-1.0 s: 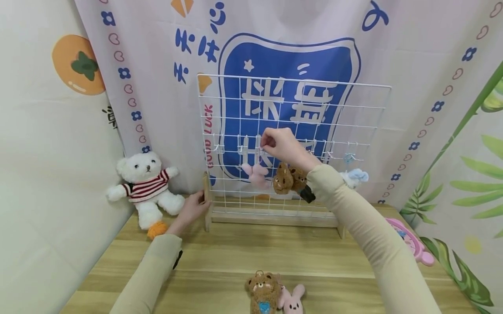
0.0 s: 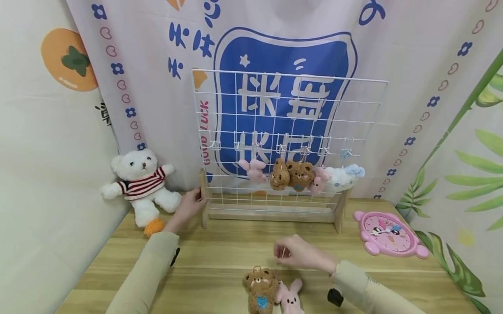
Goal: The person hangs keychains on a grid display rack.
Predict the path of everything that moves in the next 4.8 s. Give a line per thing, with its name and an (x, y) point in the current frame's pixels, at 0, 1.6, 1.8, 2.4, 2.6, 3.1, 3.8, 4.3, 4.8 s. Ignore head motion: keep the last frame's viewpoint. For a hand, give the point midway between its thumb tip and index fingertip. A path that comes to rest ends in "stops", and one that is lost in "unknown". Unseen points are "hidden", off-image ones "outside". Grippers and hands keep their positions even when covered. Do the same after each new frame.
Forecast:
pink plush bunny keychain: (290, 299) (291, 295) (290, 295) (288, 270) (284, 239) (268, 215) (244, 177) (238, 173) (240, 172)
right hand: (269, 258) (277, 263) (278, 260) (282, 240) (281, 226) (266, 195) (238, 151) (232, 146) (232, 147)

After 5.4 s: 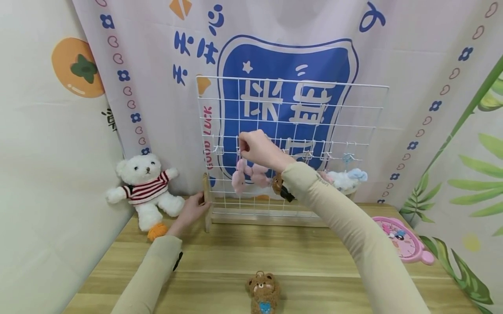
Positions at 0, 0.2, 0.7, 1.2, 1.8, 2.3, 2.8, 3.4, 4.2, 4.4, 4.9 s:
brown plush bear keychain: (263, 294) (263, 294) (263, 294) (263, 294) (264, 294) (264, 296) (269, 294) (261, 251) (222, 196) (217, 188) (216, 178)
right hand: (234, 151) (237, 151) (247, 206) (256, 265) (257, 268) (257, 256) (261, 254) (255, 230) (215, 162) (209, 154) (208, 145)

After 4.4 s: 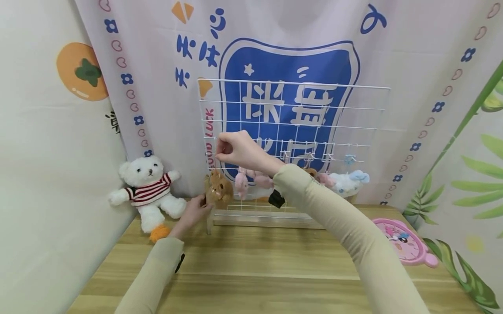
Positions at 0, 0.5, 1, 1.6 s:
brown plush bear keychain: (219, 189) (218, 179) (218, 182) (222, 181)
right hand: (211, 156) (210, 147) (213, 148) (232, 153)

